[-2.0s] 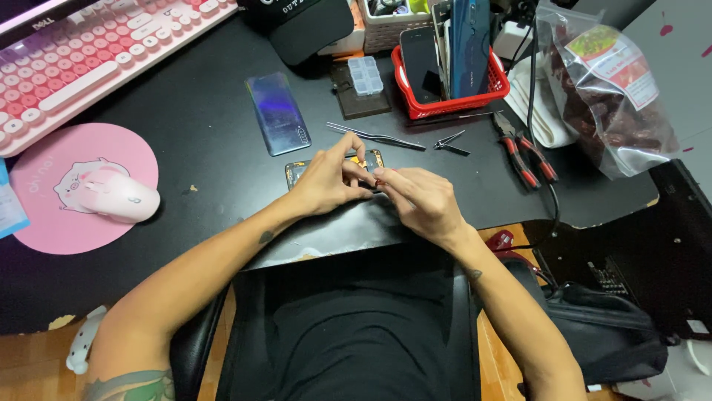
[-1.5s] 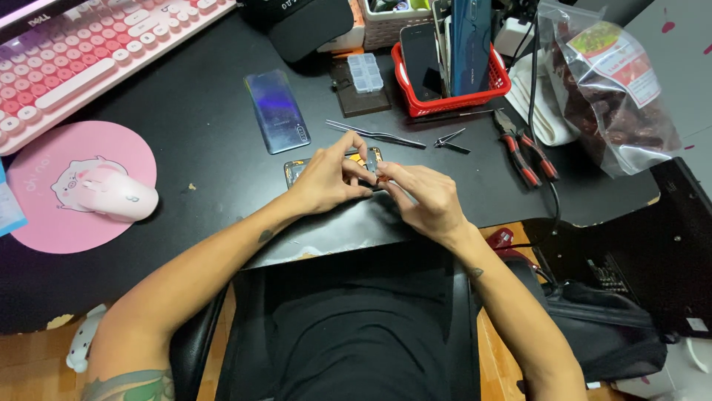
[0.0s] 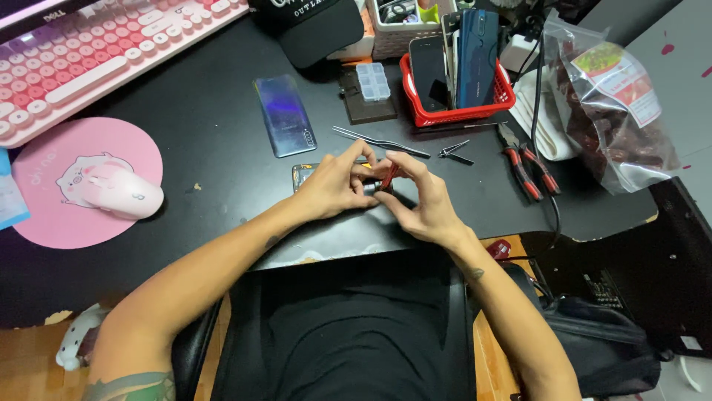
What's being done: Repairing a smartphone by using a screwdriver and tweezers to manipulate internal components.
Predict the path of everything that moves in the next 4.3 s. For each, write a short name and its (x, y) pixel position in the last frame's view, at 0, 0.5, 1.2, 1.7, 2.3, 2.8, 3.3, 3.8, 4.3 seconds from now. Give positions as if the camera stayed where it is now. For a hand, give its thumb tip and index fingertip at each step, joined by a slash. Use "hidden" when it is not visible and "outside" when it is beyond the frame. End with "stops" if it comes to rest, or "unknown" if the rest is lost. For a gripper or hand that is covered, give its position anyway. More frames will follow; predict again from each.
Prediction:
left hand: (375, 207)/(375, 168) (375, 207)/(374, 173) (376, 206)/(365, 188) (378, 205)/(364, 188) (378, 205)/(365, 190) (376, 204)/(364, 188) (379, 207)/(368, 191) stops

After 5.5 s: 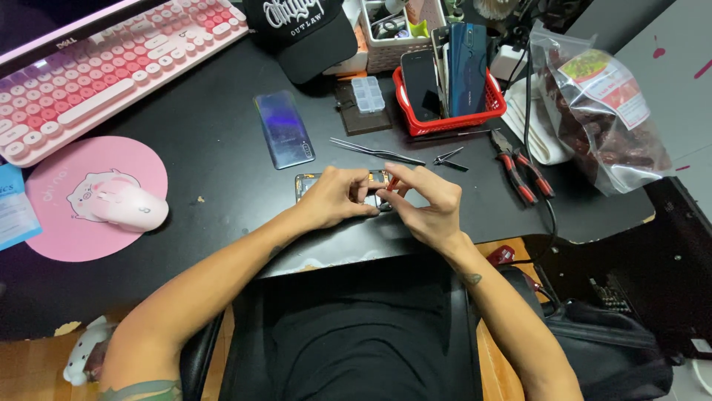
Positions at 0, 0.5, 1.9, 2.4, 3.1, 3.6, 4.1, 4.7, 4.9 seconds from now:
opened smartphone with orange flex cables: (344, 190) (344, 191) (343, 195) (341, 197) (338, 174) (330, 184) (332, 190) (342, 197) (344, 199)
small red screwdriver: (393, 184) (392, 178) hidden (454, 101) stops
small black SIM tray: hidden hidden hidden hidden (372, 141) (381, 166) (386, 168) (394, 175) (394, 176)
left hand: (377, 217)/(363, 204) (373, 214)/(362, 201) (328, 206)/(313, 168) (321, 227)/(309, 178) (339, 168)/(339, 151) (346, 155)/(361, 128) (312, 119)/(368, 131) (362, 180)/(368, 130) (363, 186)/(371, 135)
right hand: (378, 189)/(384, 167) (385, 182)/(386, 159) (429, 103)/(422, 73) (352, 109)/(349, 104) (370, 145)/(370, 140) (378, 180)/(379, 170) (386, 176)/(380, 183) (398, 177)/(403, 193) (398, 179)/(404, 194)

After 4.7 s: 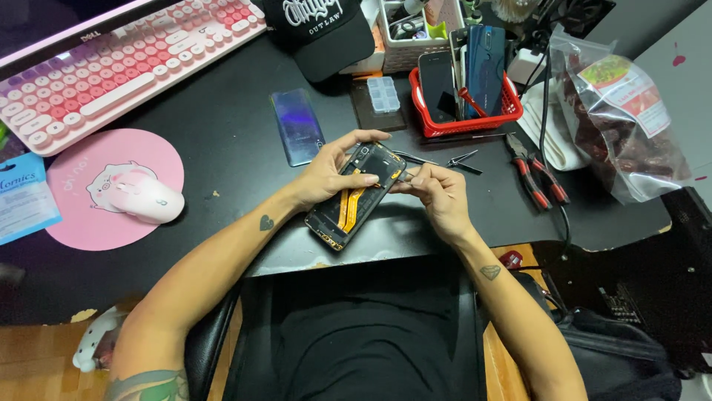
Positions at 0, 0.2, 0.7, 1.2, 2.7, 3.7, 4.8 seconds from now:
left hand: (376, 178)/(384, 129) (378, 185)/(387, 134) (375, 186)/(383, 135) (379, 182)/(380, 134) (368, 184)/(386, 149) (379, 180)/(384, 140) (372, 167)/(374, 122)
right hand: (412, 177)/(416, 193) (411, 179)/(417, 194) (413, 182)/(415, 200) (408, 173)/(404, 191) (411, 186)/(387, 185) (417, 174)/(414, 185) (421, 171)/(422, 167)

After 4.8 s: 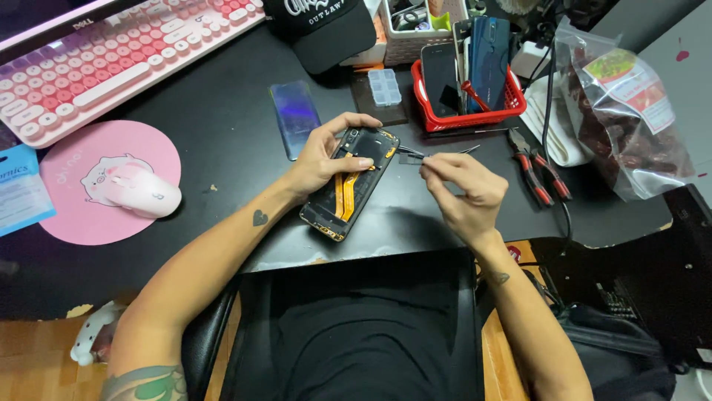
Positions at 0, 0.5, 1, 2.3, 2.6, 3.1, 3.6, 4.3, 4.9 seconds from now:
opened smartphone with orange flex cables: (350, 183) (354, 186) (354, 186) (347, 202) (347, 202) (349, 199) (280, 105) (295, 112) (356, 177)
blue phone back cover: (296, 118) (296, 118) (296, 118) (296, 118) (296, 118) (296, 118) (308, 157) (328, 222) (396, 175)
small black SIM tray: (412, 159) (409, 160) (410, 158) (403, 177) (403, 178) hidden hidden hidden hidden
left hand: (373, 162)/(375, 116) (376, 164)/(376, 120) (376, 165)/(376, 123) (376, 191)/(385, 157) (375, 191)/(384, 157) (375, 188)/(385, 151) (265, 75)/(288, 72) (238, 70)/(306, 62) (376, 179)/(381, 119)
right hand: (423, 167)/(424, 163) (418, 167)/(420, 166) (419, 164)/(420, 163) (402, 186)/(396, 166) (404, 185)/(397, 168) (406, 181)/(399, 162) (351, 185)/(347, 171) (366, 258)/(336, 248) (406, 166)/(408, 140)

